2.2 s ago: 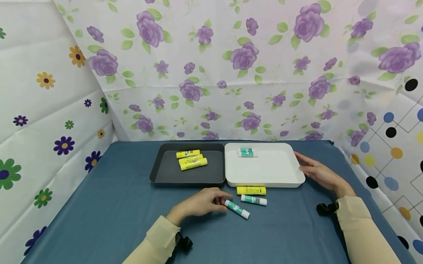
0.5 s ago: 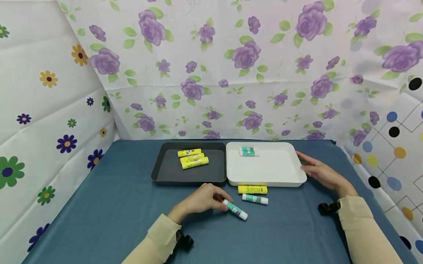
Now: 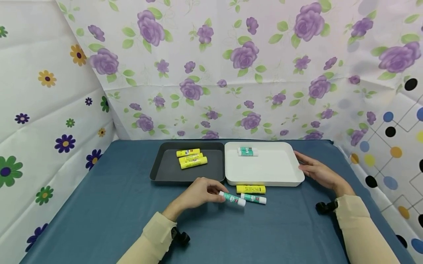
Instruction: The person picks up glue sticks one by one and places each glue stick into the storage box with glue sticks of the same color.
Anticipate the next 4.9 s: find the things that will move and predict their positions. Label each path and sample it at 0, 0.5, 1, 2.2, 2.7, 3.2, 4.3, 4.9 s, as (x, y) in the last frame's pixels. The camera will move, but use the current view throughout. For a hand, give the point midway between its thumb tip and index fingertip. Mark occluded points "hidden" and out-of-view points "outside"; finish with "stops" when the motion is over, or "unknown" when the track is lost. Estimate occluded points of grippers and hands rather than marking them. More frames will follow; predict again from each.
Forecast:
green and white glue stick: (233, 199) (234, 185) (236, 163) (246, 146) (249, 144) (251, 146) (247, 156) (248, 157)
left hand: (224, 195) (226, 182) (228, 163) (239, 146) (241, 143) (243, 146) (239, 154) (242, 151)

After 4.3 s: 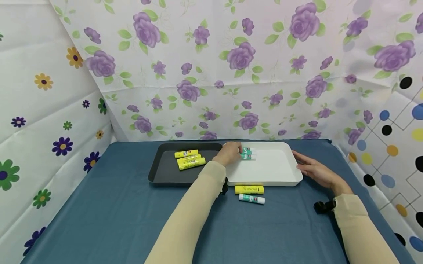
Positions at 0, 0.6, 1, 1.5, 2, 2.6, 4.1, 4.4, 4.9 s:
green and white glue stick: (252, 199) (252, 199) (252, 199) (252, 199) (252, 199) (252, 199) (252, 201) (252, 204) (252, 208)
left hand: (237, 154) (240, 151) (242, 150) (239, 170) (237, 186) (238, 191) (241, 198) (242, 201) (243, 203)

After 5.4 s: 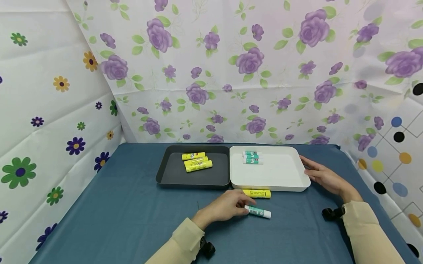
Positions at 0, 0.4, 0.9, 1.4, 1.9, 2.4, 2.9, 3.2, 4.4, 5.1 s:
green and white glue stick: (258, 212) (258, 213) (257, 211) (257, 205) (253, 189) (247, 174) (251, 161) (253, 159) (257, 153) (256, 158)
left hand: (249, 206) (248, 208) (248, 208) (248, 201) (243, 188) (238, 173) (241, 161) (243, 158) (248, 152) (249, 156)

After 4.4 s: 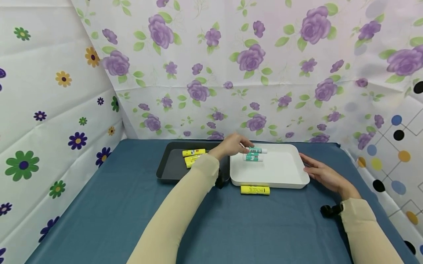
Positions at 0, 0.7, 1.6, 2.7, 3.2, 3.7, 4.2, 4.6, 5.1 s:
green and white glue stick: (256, 150) (256, 156) (255, 160) stops
left hand: (248, 149) (249, 153) (247, 159) (246, 158) (247, 154) (245, 168) (241, 181) (242, 186) (242, 189)

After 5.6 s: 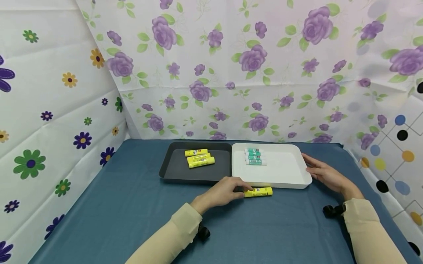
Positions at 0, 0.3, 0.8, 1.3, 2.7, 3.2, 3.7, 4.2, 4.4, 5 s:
yellow glue stick: (258, 192) (259, 195) (258, 193) (260, 198) (239, 180) (218, 166) (206, 161) (198, 157) stops
left hand: (246, 191) (248, 194) (250, 194) (251, 196) (232, 181) (212, 166) (200, 161) (193, 157) (193, 158) (191, 155)

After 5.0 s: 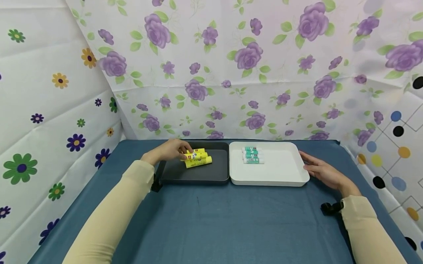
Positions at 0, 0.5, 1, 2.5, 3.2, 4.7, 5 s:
yellow glue stick: (195, 156) (197, 162) (198, 166) (199, 167) (200, 172) (201, 166) (201, 165)
left hand: (188, 155) (192, 161) (194, 164) stops

